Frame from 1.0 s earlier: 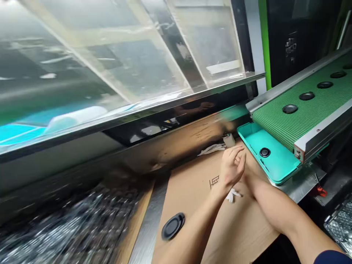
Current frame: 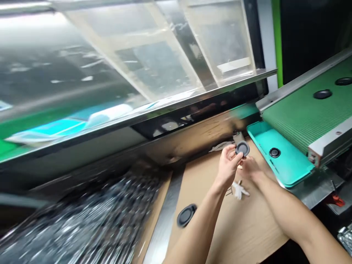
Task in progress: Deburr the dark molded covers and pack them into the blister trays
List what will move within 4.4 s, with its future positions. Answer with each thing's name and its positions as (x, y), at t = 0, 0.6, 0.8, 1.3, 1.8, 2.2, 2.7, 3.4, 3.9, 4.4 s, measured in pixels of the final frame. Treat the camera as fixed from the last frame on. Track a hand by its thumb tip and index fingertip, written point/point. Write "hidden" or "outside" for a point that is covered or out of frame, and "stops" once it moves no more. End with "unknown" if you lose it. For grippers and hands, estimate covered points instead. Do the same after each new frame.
dark oval molded cover: (243, 149) (205, 184) (207, 183) (219, 180) (220, 181) (222, 180) (223, 181) (221, 180) stops
small white wiping cloth: (239, 190) (235, 188) (218, 179) (218, 177) (218, 183) (220, 177) (219, 175) (233, 155) (236, 128) (228, 127)
left hand: (246, 152)/(238, 147) (205, 180)/(204, 178) (206, 179)/(206, 176) (216, 176)/(219, 174) (217, 176)/(222, 175) (217, 175)/(223, 175) (218, 175)/(224, 174) (214, 174)/(225, 171) stops

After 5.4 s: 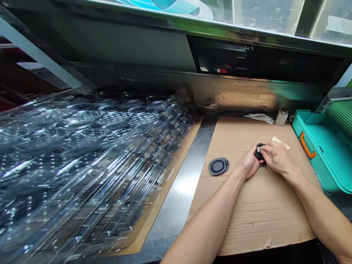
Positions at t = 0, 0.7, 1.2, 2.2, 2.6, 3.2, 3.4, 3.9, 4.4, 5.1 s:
small white wiping cloth: (259, 150) (256, 153) (257, 152) (259, 151) (260, 152) (260, 154) (260, 154) (257, 152) (264, 146) (275, 138)
left hand: (256, 142)/(266, 144) (254, 143)/(265, 146) (254, 144)/(262, 147) (248, 144)/(257, 142) (252, 144)/(258, 145) (253, 144)/(261, 146) (253, 144)/(261, 147) (253, 145)/(261, 147) stops
right hand: (262, 149)/(259, 150) (259, 154)/(257, 155) (259, 150)/(258, 152) (260, 153)/(260, 156) (257, 150)/(256, 152) (260, 151)/(258, 155) (262, 154)/(263, 158) (260, 152)/(259, 155) (262, 154)/(260, 157) (275, 140)/(272, 140)

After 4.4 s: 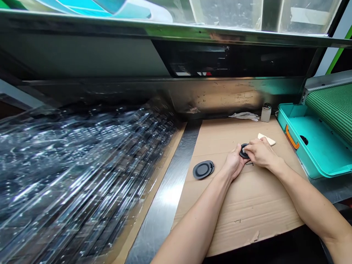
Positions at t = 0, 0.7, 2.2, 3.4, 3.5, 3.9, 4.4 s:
small white wiping cloth: (250, 144) (259, 134) (244, 145) (258, 138) (257, 139) (258, 143) (260, 156)
right hand: (248, 151)/(248, 155) (260, 136)/(258, 136) (244, 148)/(244, 151) (257, 138)/(257, 141) (256, 139)/(256, 142) (255, 141)/(256, 145) (255, 143)/(256, 145)

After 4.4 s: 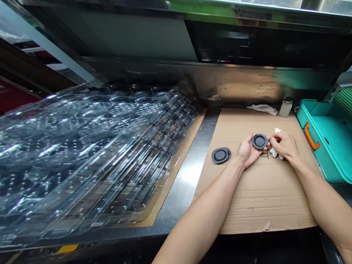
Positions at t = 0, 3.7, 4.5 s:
dark oval molded cover: (327, 141) (327, 141) (278, 117)
left hand: (253, 133)/(265, 135) (269, 148)/(269, 147) (252, 130)/(264, 134)
right hand: (271, 137)/(271, 140) (340, 144)/(335, 148) (281, 121)/(275, 115)

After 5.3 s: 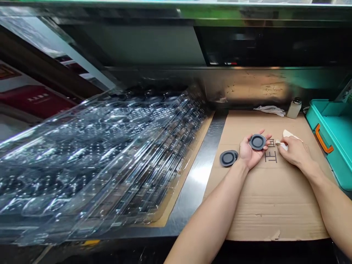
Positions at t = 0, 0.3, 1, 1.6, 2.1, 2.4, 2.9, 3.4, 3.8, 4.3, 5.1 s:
dark oval molded cover: (257, 142) (259, 142) (264, 144) (265, 143) (266, 142) (265, 143) (265, 144) (265, 144) (265, 144) (264, 143) (266, 146)
small white wiping cloth: (282, 144) (284, 137) (299, 111) (300, 101) (296, 98) (272, 139) (270, 143) (270, 142) (269, 142) (291, 133) (273, 144)
left hand: (254, 134)/(264, 129) (252, 135)/(264, 133) (258, 133)/(265, 132) (261, 134)/(267, 133) (261, 134)/(268, 132) (261, 135)/(268, 135) (261, 136)/(269, 135) (262, 136)/(270, 136) (262, 137)/(270, 136) (258, 136)/(268, 136) (264, 137)/(270, 139)
right hand: (280, 145)/(281, 144) (283, 138)/(281, 135) (298, 112)/(296, 112) (303, 101)/(301, 99) (296, 103)/(295, 104) (271, 140)/(270, 140) (270, 141)/(268, 143) (269, 140)/(268, 143) (269, 141)/(268, 144) (290, 132)/(288, 135) (272, 143)/(270, 145)

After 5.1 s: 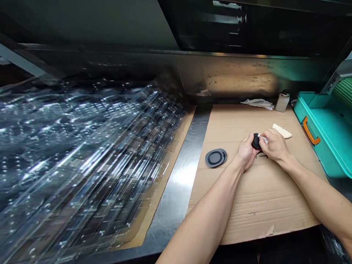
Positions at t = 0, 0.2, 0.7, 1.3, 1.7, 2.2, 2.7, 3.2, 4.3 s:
small white wiping cloth: (263, 139) (263, 138) (264, 140) (273, 133) (275, 132) (276, 130) (275, 128) (275, 129) (275, 147)
left hand: (253, 133)/(260, 134) (253, 132)/(260, 133) (256, 131)/(262, 134) (248, 131)/(258, 132) (254, 129)/(260, 130) (277, 149)/(260, 122) (253, 129)/(259, 128) (250, 132)/(262, 134) (251, 132)/(262, 133)
right hand: (262, 138)/(261, 140) (262, 138)/(262, 141) (262, 137)/(262, 140) (270, 133)/(270, 136) (273, 131)/(272, 133) (274, 129)/(275, 132) (273, 129)/(273, 131) (273, 130)/(272, 131) (267, 139)/(266, 136)

